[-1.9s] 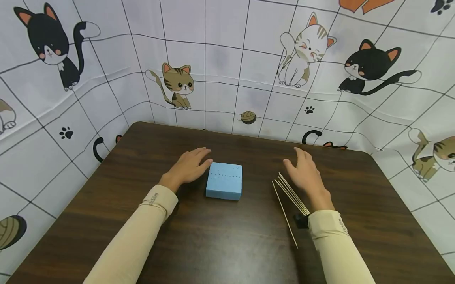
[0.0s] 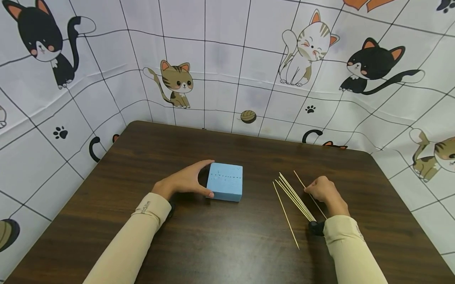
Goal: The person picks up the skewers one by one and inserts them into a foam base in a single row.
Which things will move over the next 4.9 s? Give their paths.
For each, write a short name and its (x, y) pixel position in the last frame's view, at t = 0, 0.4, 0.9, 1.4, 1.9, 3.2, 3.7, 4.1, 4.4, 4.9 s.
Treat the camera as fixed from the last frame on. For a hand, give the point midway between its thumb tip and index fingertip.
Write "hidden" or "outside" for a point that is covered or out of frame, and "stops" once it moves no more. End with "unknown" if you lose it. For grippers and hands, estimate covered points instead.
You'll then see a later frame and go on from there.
thin wooden skewer: (314, 200) (312, 198) (305, 178) (283, 154) (263, 146) (221, 140) (218, 144) (216, 148) stops
right hand: (305, 192) (305, 190) (300, 173) (281, 149) (262, 141) (219, 143) (215, 145) (214, 149) stops

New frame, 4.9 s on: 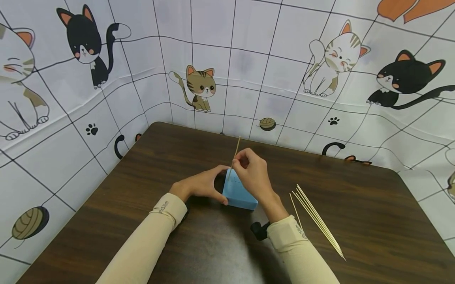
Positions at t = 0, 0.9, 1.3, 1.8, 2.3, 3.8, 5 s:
thin wooden skewer: (319, 218) (319, 218) (319, 218) (319, 218) (319, 218) (319, 213) (309, 177)
right hand: (233, 161) (267, 169) (295, 178) (305, 197) (306, 203) (310, 198) (306, 167)

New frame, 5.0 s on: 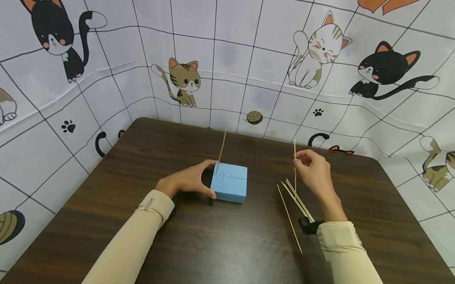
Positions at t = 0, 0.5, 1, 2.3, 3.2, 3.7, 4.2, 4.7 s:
thin wooden skewer: (295, 168) (277, 159) (255, 148) (227, 151) stops
right hand: (292, 159) (276, 147) (254, 142) (227, 143) (224, 150) (234, 150) (262, 166) (285, 182)

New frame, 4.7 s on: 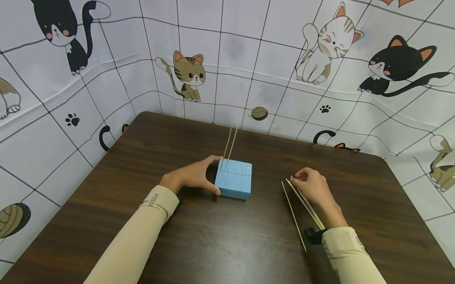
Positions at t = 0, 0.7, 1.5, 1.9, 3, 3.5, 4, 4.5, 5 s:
thin wooden skewer: (311, 207) (312, 210) (313, 210) (314, 199) (278, 160) (257, 145) (239, 144) (236, 147) (235, 148)
right hand: (290, 179) (296, 195) (299, 195) (303, 186) (279, 148) (258, 136) (239, 137) (236, 139) (233, 145)

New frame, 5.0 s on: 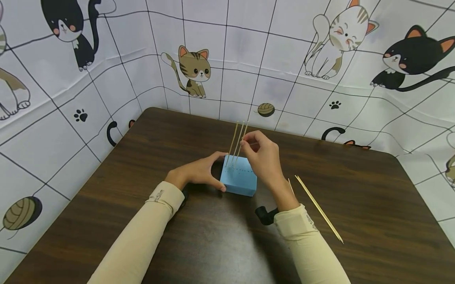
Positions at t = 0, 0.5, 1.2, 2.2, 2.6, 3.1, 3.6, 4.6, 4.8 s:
thin wooden skewer: (299, 211) (299, 211) (299, 211) (302, 215) (301, 214) (306, 207) (301, 189) (268, 143) (264, 135)
right hand: (239, 142) (242, 142) (277, 160) (291, 188) (289, 197) (293, 191) (293, 168) (270, 130) (263, 128)

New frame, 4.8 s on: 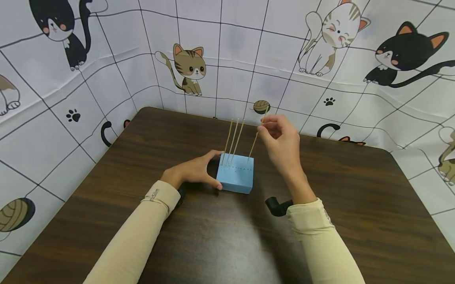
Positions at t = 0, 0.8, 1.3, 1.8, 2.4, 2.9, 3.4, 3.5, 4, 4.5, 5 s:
thin wooden skewer: (258, 133) (243, 136) (241, 140) stops
right hand: (258, 125) (243, 127) (240, 133) (239, 134) (252, 140) (273, 156) (297, 175) (300, 179) (304, 193) stops

